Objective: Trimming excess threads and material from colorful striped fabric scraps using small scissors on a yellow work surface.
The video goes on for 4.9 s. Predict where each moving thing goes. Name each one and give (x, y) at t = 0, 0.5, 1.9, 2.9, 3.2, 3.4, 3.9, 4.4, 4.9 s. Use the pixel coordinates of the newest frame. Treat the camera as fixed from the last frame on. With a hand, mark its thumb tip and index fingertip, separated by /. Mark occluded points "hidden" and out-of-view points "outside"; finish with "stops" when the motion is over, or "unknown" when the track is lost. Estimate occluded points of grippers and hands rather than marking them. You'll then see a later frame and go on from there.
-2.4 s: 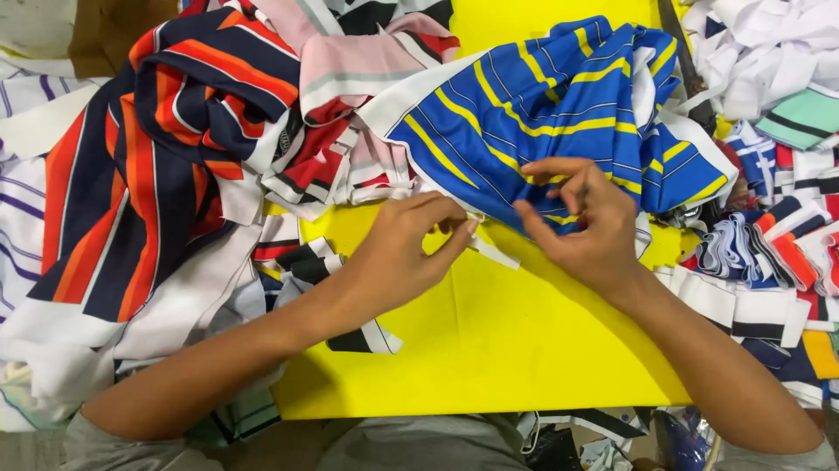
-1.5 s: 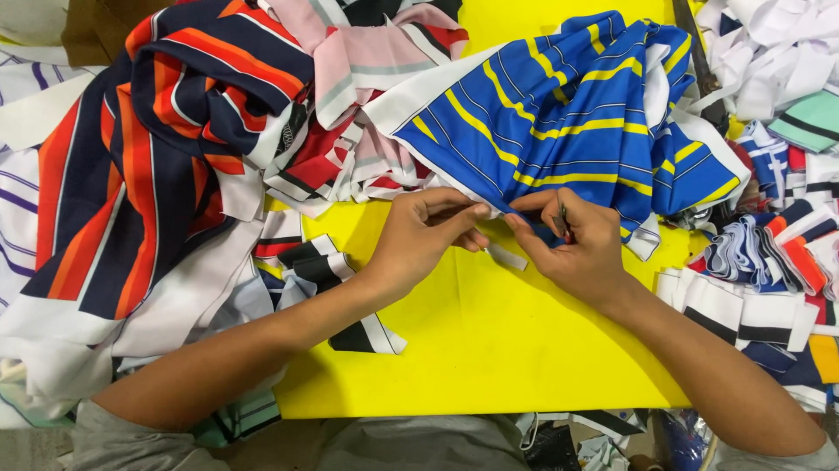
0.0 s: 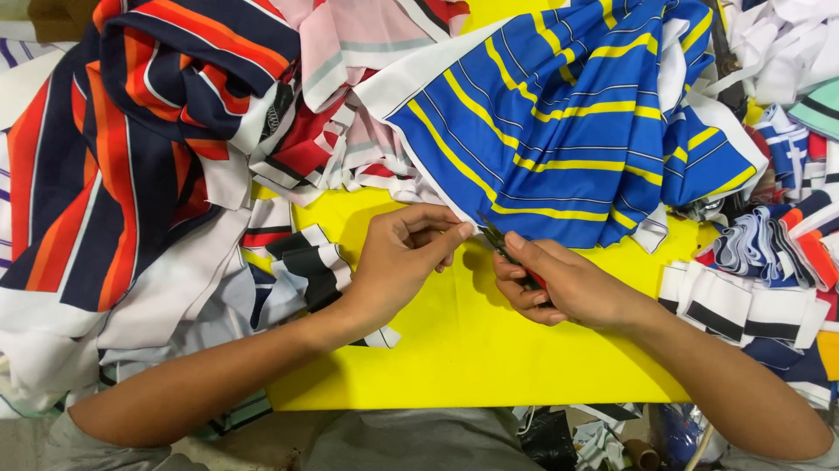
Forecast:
blue fabric with yellow stripes: (566, 120) (552, 120) (547, 123) stops
left hand: (468, 231)/(468, 225) (462, 236)/(463, 233) (470, 245)/(468, 237) (474, 245)/(470, 240) (477, 255)/(475, 247) (476, 253)/(474, 245) (472, 255)/(473, 242) (466, 238)/(469, 232) (470, 237)/(473, 235)

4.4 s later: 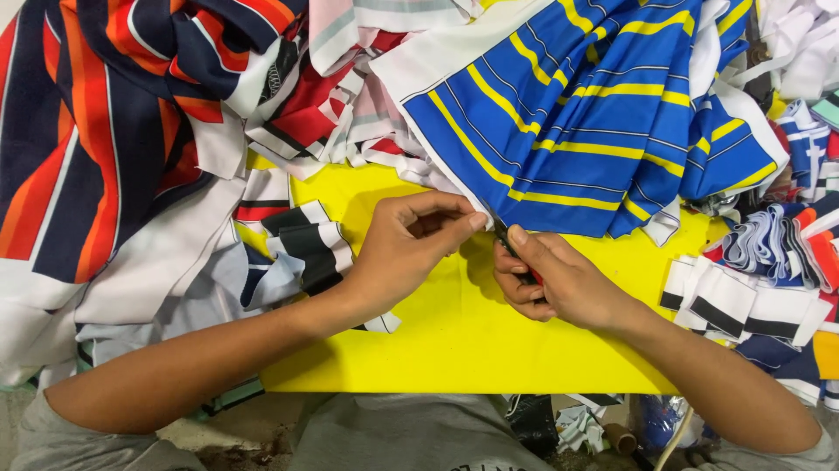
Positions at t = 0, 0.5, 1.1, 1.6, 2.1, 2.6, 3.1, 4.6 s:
small red and black thread snips: (514, 250) (514, 252) (514, 249) (515, 250) (513, 250) (511, 251) (509, 251) (553, 223)
left hand: (481, 222)/(483, 215) (485, 220)/(486, 218) (483, 220)/(483, 223) (482, 220)/(484, 221) (483, 223)/(484, 224) (485, 226)/(487, 226) (486, 233)/(488, 228) (456, 190)/(461, 188)
right hand: (517, 220)/(518, 276) (516, 223)/(516, 280) (517, 223)/(521, 280) (517, 225)/(519, 283) (519, 229)/(520, 285) (515, 231)/(519, 287) (515, 229)/(515, 288) (534, 235)/(537, 259)

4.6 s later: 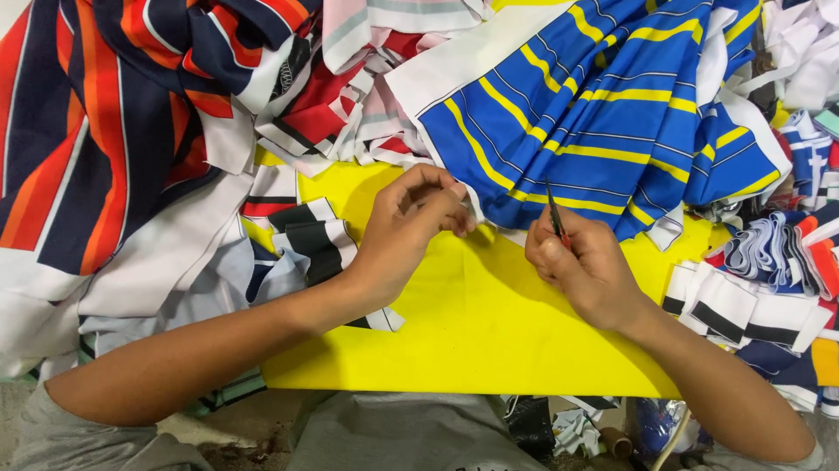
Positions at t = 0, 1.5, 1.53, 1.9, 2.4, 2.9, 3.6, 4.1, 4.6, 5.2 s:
small red and black thread snips: (558, 225) (519, 247) stops
left hand: (464, 190)/(468, 189) (480, 198)/(484, 181) (481, 198)/(484, 181) (482, 199)/(487, 182) (480, 200)/(487, 186) (478, 202)/(485, 187) (481, 204)/(487, 191) (482, 205)/(486, 190) (478, 199)/(483, 183) (478, 198)/(485, 186)
right hand: (539, 236)/(541, 260) (534, 232)/(533, 283) (533, 232)/(533, 283) (535, 225)/(533, 280) (533, 228)/(534, 279) (533, 226)/(534, 279) (528, 227)/(535, 278) stops

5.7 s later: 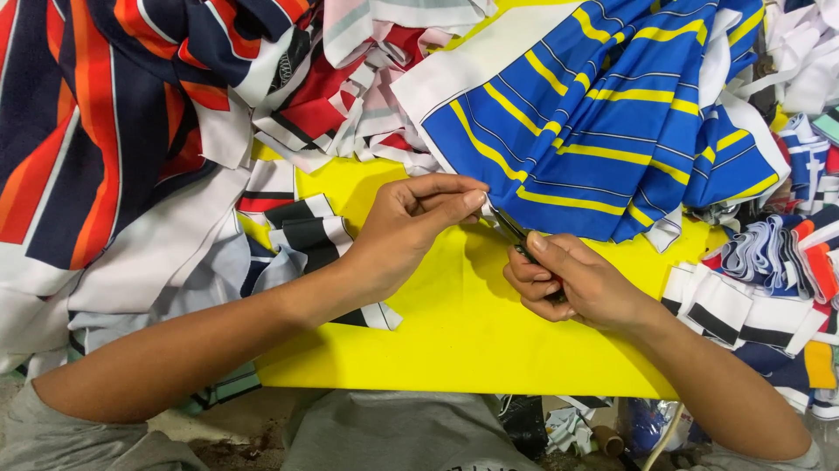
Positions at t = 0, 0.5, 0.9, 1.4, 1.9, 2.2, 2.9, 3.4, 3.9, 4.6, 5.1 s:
right hand: (532, 228)/(540, 281) (529, 229)/(539, 282) (528, 231)/(537, 282) (528, 230)/(536, 283) (526, 232)/(534, 282) (537, 231)/(540, 282) (533, 228)/(535, 282) (533, 231)/(537, 283) (529, 240)/(541, 293) (531, 250)/(547, 298) (537, 243)/(552, 292)

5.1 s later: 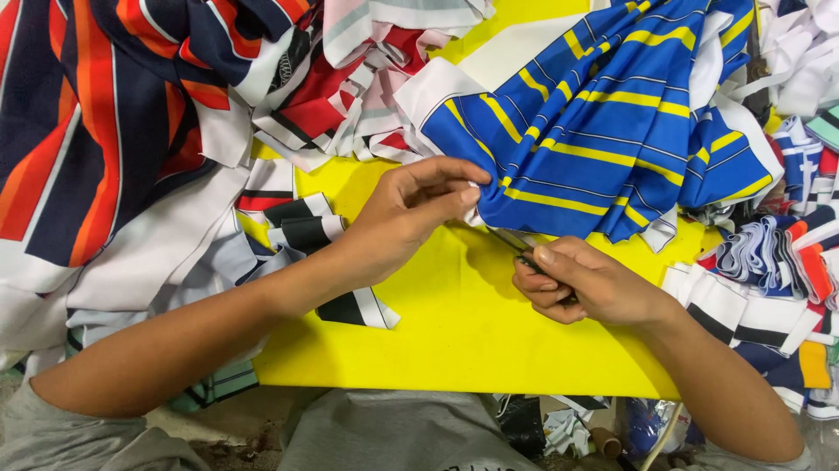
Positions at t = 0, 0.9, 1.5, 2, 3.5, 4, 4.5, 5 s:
blue fabric with yellow stripes: (586, 109) (595, 117) (604, 116) (599, 114) (593, 116) stops
small red and black thread snips: (527, 253) (559, 224) (572, 222) (522, 230) (506, 223) stops
left hand: (479, 198)/(487, 174) (446, 196)/(460, 193) (463, 204)/(475, 198) (469, 215)/(484, 202) (462, 220)/(475, 206) stops
right hand: (535, 241)/(550, 289) (514, 225)/(525, 204) (534, 217)/(537, 220) (518, 237)/(516, 194) (501, 233)/(500, 206) stops

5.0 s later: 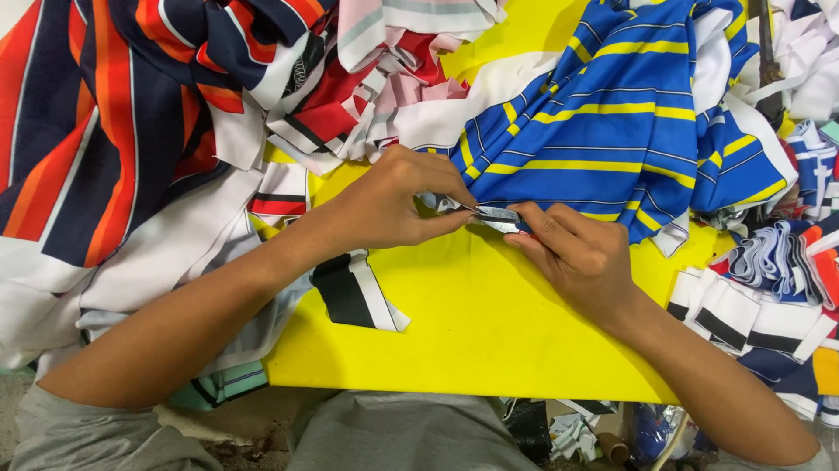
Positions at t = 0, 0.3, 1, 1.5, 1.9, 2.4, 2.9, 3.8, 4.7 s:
blue fabric with yellow stripes: (604, 115) (605, 116) (604, 114) (610, 122) (617, 127) (660, 122) (639, 109) stops
small red and black thread snips: (518, 222) (516, 223) (553, 212) (548, 276) (544, 225) (627, 217) (625, 188) (618, 184) (635, 187)
left hand: (474, 218)/(482, 207) (473, 219)/(482, 210) (476, 215)/(484, 206) (455, 217)/(464, 210) (462, 149)/(461, 107) (571, 111)/(517, 117) (532, 180)/(516, 168) (499, 128)/(481, 87) (470, 129)/(483, 118)
right hand: (512, 236)/(511, 206) (510, 234)/(509, 206) (541, 220)/(541, 189) (539, 266)/(535, 254) (556, 218)/(542, 186) (594, 202)/(622, 182) (599, 163)/(589, 168) (583, 158)/(585, 178) (606, 174)/(608, 189)

